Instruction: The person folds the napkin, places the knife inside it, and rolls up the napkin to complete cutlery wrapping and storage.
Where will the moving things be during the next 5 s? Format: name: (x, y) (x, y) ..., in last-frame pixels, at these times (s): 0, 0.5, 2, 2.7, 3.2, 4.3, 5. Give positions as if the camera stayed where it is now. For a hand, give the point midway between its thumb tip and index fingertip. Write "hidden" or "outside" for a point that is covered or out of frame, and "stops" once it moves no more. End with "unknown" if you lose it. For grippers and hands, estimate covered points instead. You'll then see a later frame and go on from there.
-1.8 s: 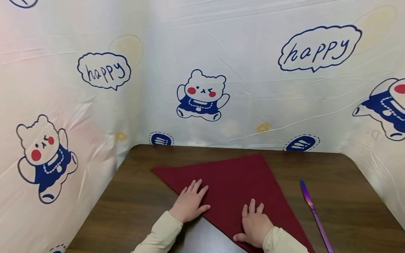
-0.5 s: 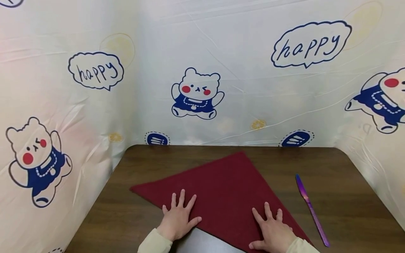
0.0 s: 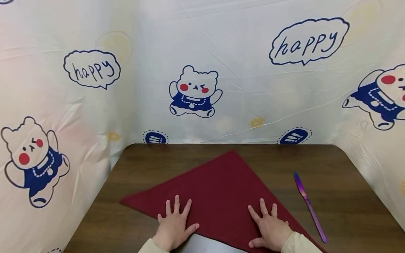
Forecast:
dark red cloth napkin: (221, 200) (219, 205) (216, 210) (216, 210) (217, 211) (220, 211) (221, 211)
left hand: (189, 213) (186, 222) (151, 226) (147, 228) (149, 230) unknown

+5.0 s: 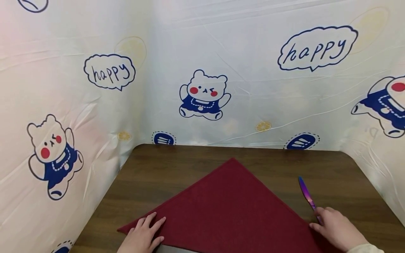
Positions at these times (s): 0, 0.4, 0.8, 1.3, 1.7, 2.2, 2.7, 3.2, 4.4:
iridescent purple table knife: (315, 211) (315, 211) (316, 211) (313, 210) (314, 211) (314, 211) (314, 211) (312, 209) (287, 207)
left hand: (158, 230) (157, 230) (157, 230) (162, 231) (169, 231) (178, 233) (180, 233) (182, 232) (176, 230)
right hand: (306, 224) (314, 224) (316, 224) (316, 222) (316, 222) (318, 224) (318, 223) (316, 220) (294, 222)

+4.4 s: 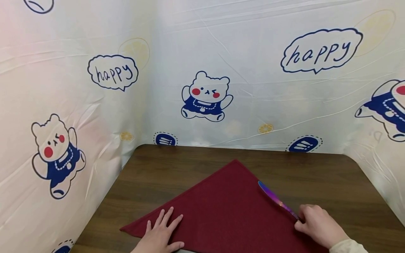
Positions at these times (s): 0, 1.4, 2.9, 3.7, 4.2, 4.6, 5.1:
iridescent purple table knife: (289, 210) (261, 228) (246, 244) (240, 251) stops
right hand: (296, 226) (271, 234) (255, 247) (246, 252) stops

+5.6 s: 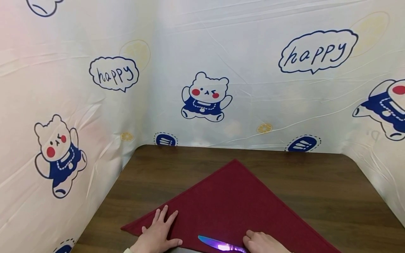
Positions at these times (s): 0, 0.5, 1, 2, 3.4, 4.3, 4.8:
dark red cloth napkin: (229, 213) (229, 213) (229, 213) (229, 213) (236, 202) (238, 198) (237, 198)
iridescent purple table knife: (236, 249) (236, 249) (238, 249) (247, 227) stops
right hand: outside outside outside (271, 242) (274, 225) (274, 220) (284, 224)

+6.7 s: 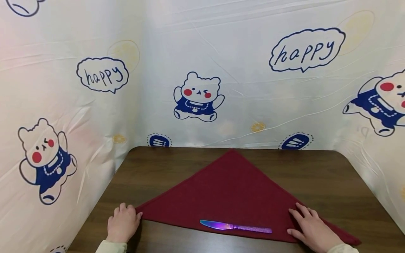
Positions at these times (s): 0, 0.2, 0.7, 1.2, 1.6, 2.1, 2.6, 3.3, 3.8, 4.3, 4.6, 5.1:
left hand: (130, 217) (130, 216) (132, 216) (136, 218) (140, 219) (148, 216) (158, 214) (168, 213) (176, 214) (185, 216) (189, 218) (198, 221)

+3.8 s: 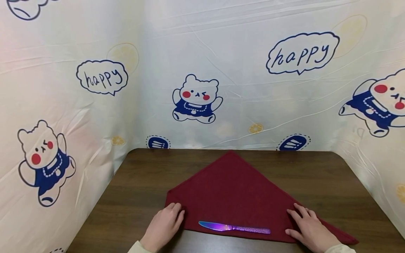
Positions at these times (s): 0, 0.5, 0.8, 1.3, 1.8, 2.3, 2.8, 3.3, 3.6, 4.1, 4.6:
left hand: (175, 215) (184, 217) (188, 219) (197, 222) (205, 223) (212, 222) (220, 223) (228, 225) (231, 225) (236, 225) (241, 227)

